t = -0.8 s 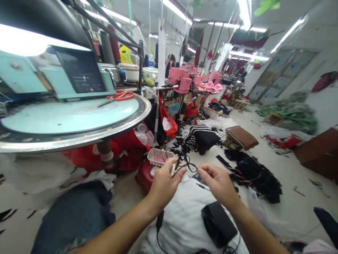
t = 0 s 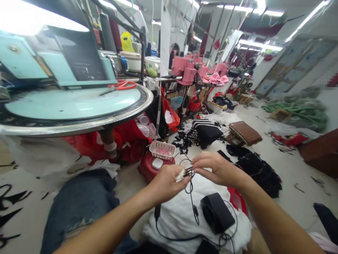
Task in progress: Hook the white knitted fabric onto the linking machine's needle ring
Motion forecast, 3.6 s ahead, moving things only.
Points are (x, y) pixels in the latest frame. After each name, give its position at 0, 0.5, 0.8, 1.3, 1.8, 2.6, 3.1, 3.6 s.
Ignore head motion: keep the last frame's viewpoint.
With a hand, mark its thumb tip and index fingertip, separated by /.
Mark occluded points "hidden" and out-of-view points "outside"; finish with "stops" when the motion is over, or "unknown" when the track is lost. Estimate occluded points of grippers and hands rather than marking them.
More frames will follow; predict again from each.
thin black cable: (190, 182) (189, 192) (184, 190) (180, 193) (176, 190) (187, 155) (191, 162) (185, 184)
small white thread snips: (183, 174) (181, 182) (177, 180) (171, 178) (161, 180) (148, 177) (128, 177) (125, 178)
left hand: (188, 178)/(186, 183) (183, 184)/(184, 182) (178, 184)/(177, 185) (181, 182)/(177, 187) (174, 183)/(167, 189) (155, 181)/(153, 184) (140, 181)/(137, 187) (146, 175)/(145, 175)
right hand: (193, 173)/(187, 174) (184, 193)/(185, 200) (187, 191)/(188, 192) (183, 182)/(182, 180) (194, 172)/(193, 168) (232, 149)/(232, 149) (237, 139)/(238, 137) (212, 162)/(210, 157)

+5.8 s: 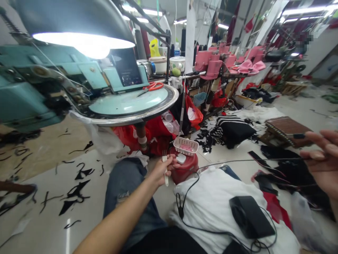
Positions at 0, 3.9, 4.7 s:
thin black cable: (227, 163) (245, 170) (178, 175)
small white thread snips: (165, 166) (200, 188) (155, 169)
left hand: (173, 156)/(174, 156) (210, 196)/(209, 192) (164, 166)/(163, 171)
right hand: (322, 146)/(328, 134) (264, 154)/(259, 136) (167, 166)/(163, 168)

